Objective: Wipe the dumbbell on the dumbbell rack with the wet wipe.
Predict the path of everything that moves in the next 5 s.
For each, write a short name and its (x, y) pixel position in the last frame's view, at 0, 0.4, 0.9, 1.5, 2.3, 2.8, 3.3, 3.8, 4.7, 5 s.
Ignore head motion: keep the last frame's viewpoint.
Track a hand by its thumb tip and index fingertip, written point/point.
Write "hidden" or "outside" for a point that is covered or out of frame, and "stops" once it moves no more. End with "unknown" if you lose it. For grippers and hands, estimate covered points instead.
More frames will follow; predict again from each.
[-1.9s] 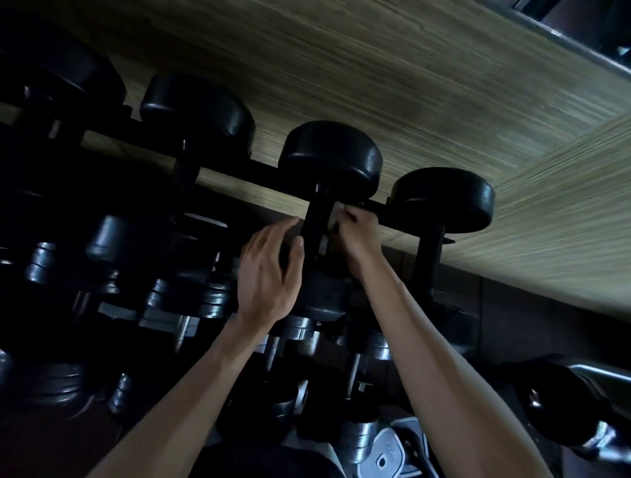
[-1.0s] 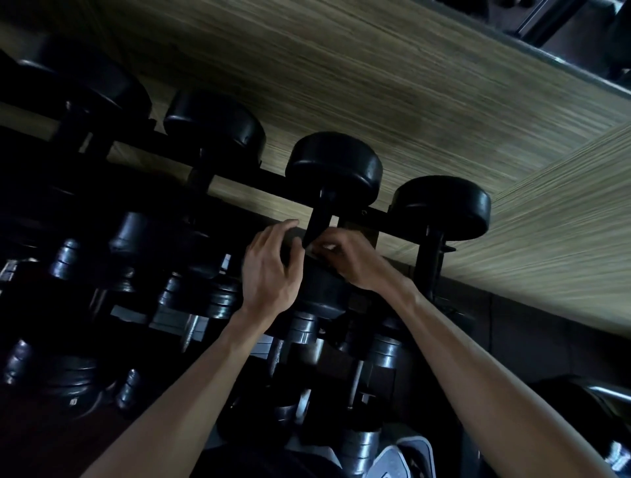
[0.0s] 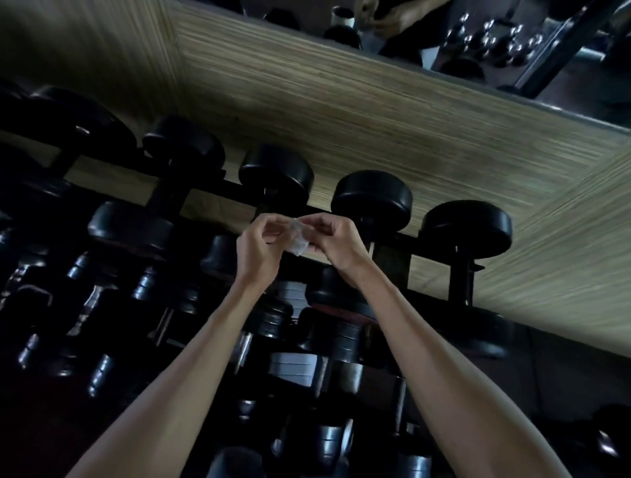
small white wet wipe: (297, 238) (252, 222) (252, 225) (260, 223) (273, 223) (272, 229) (277, 223) (273, 230) (265, 220) (253, 223)
left hand: (295, 231)/(290, 223) (246, 218)/(241, 206) (245, 217)/(246, 213) (241, 212)/(245, 215) (237, 226)/(241, 217) stops
right hand: (301, 231)/(299, 225) (259, 213)/(255, 220) (254, 220)/(253, 222) (261, 220)/(262, 229) (272, 217)/(268, 229) (272, 228)/(267, 232) (280, 216)/(276, 223) (273, 229)/(268, 233) (264, 218)/(262, 222) (258, 224)/(253, 224)

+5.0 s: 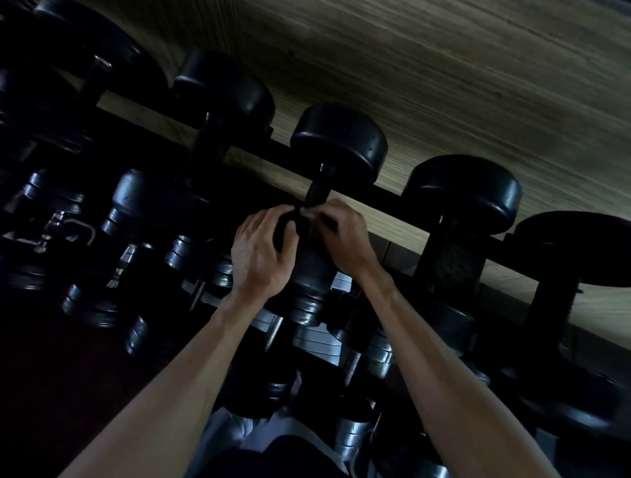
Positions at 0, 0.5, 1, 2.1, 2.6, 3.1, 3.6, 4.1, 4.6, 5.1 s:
small white wet wipe: (307, 213) (309, 228) (319, 187) (322, 179) (303, 173) (306, 199) (298, 189) (298, 205) (291, 217) (286, 222)
left hand: (291, 221)/(291, 208) (288, 220)/(286, 208) (287, 221)/(287, 210) (285, 217)/(286, 206) (275, 224)/(284, 218) (270, 223)/(281, 217) (264, 222)/(276, 217) (264, 223)/(276, 218) (262, 224)/(268, 212) (257, 226)/(260, 214)
right hand: (313, 215)/(306, 212) (316, 227)/(308, 224) (322, 192)/(316, 186) (328, 175)/(320, 167) (317, 172)/(306, 169) (328, 211)/(304, 207) (308, 194)/(294, 195) (306, 208)/(297, 209) (298, 222)/(291, 225) (284, 226)/(281, 229)

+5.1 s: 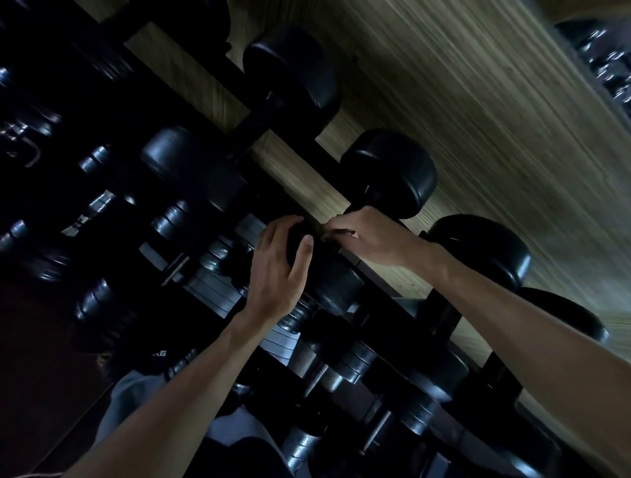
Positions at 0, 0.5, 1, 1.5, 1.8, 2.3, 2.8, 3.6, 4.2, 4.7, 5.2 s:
small white wet wipe: (327, 235) (330, 212) (324, 213) (323, 216) (319, 222) (326, 226) (342, 249) (348, 244) (366, 234) (369, 231) (375, 213)
right hand: (327, 238)/(317, 239) (335, 204)/(332, 214) (326, 207)/(327, 216) (323, 217)/(328, 226) (313, 217)/(317, 225) (334, 229)/(321, 226) (352, 259)/(341, 245) (349, 243)/(344, 241) (374, 233)/(370, 226) (376, 226)/(370, 222) (383, 214)/(377, 209)

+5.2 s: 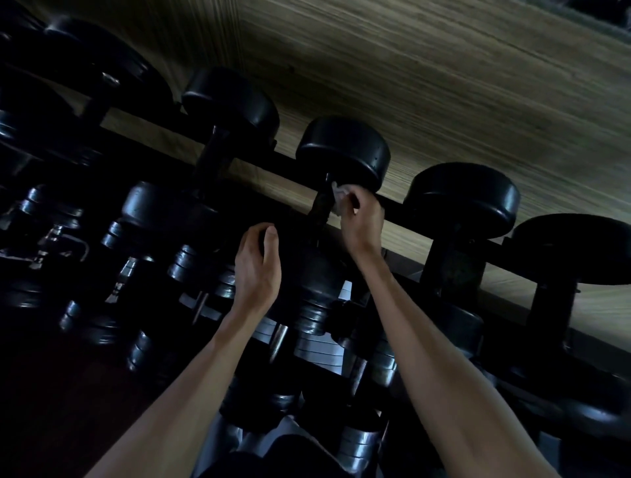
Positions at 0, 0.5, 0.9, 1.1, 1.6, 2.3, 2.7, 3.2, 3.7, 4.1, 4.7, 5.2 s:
small white wet wipe: (338, 197) (343, 194) (343, 192) (339, 211) (236, 190) (225, 155) (230, 157) (226, 174) (226, 179) (217, 191) (218, 191) (216, 179)
left hand: (268, 229)/(275, 225) (269, 229)/(275, 226) (270, 228)/(273, 223) (270, 226)/(273, 221) (159, 190)/(161, 175) (163, 148)/(175, 146) (162, 145)/(175, 147) (163, 149)/(175, 151) (165, 155)/(179, 161) (168, 157)/(178, 159) (166, 155)/(175, 158) (162, 155)/(171, 158)
right hand: (345, 195)/(339, 192) (352, 191)/(348, 185) (350, 189)/(346, 183) (346, 204)/(340, 202) (243, 184)/(241, 174) (227, 146)/(217, 155) (236, 147)/(224, 158) (232, 168)/(221, 177) (229, 174)/(221, 179) (217, 187)/(213, 200) (220, 190)/(208, 191) (222, 176)/(210, 188)

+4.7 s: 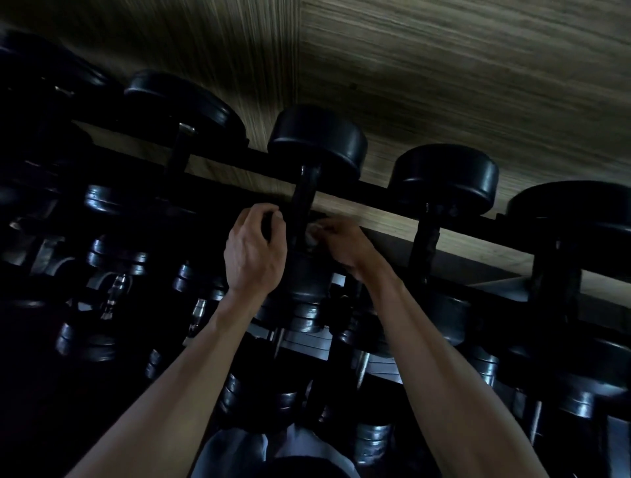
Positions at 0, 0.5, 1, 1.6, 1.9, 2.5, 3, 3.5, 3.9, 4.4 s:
small white wet wipe: (313, 234) (315, 225) (311, 211) (304, 204) (301, 227) (300, 224) (293, 237) (298, 226) (298, 223) (288, 174)
left hand: (276, 212)/(278, 210) (271, 212)/(274, 211) (270, 213)/(274, 213) (255, 225)/(260, 218) (256, 224)/(262, 219) (254, 225)/(262, 219) (255, 226)/(265, 221) (254, 226)/(264, 223) (255, 226)/(265, 223) (230, 206)/(233, 203)
right hand: (312, 232)/(306, 237) (319, 219)/(314, 235) (312, 208)/(304, 213) (306, 204)/(304, 199) (302, 220)/(296, 219) (302, 217)/(294, 214) (302, 238)/(291, 236) (299, 219)/(294, 221) (294, 213)/(292, 216) (293, 174)/(289, 170)

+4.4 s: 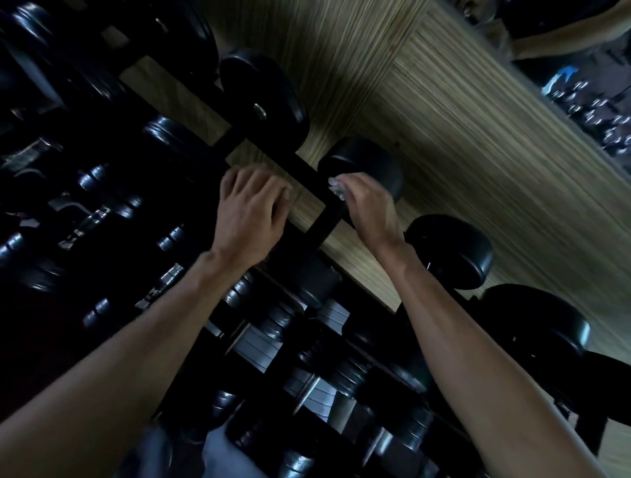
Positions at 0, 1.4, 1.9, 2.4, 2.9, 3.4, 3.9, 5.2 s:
small white wet wipe: (337, 187) (309, 221) (292, 225) (302, 226) (311, 201) (307, 215) (304, 219) (323, 237)
left hand: (285, 191)/(284, 189) (245, 166)/(243, 166) (247, 166)/(242, 166) (246, 166)/(243, 167) (246, 166)/(241, 167) (248, 166)/(243, 166) (249, 166)/(242, 169) (304, 223)/(302, 218)
right hand: (343, 190)/(338, 185) (310, 219)/(306, 220) (294, 225)/(293, 233) (305, 219)/(300, 225) (324, 206)/(322, 211) (313, 216)/(317, 220) (303, 223)/(310, 219) (323, 229)/(317, 227)

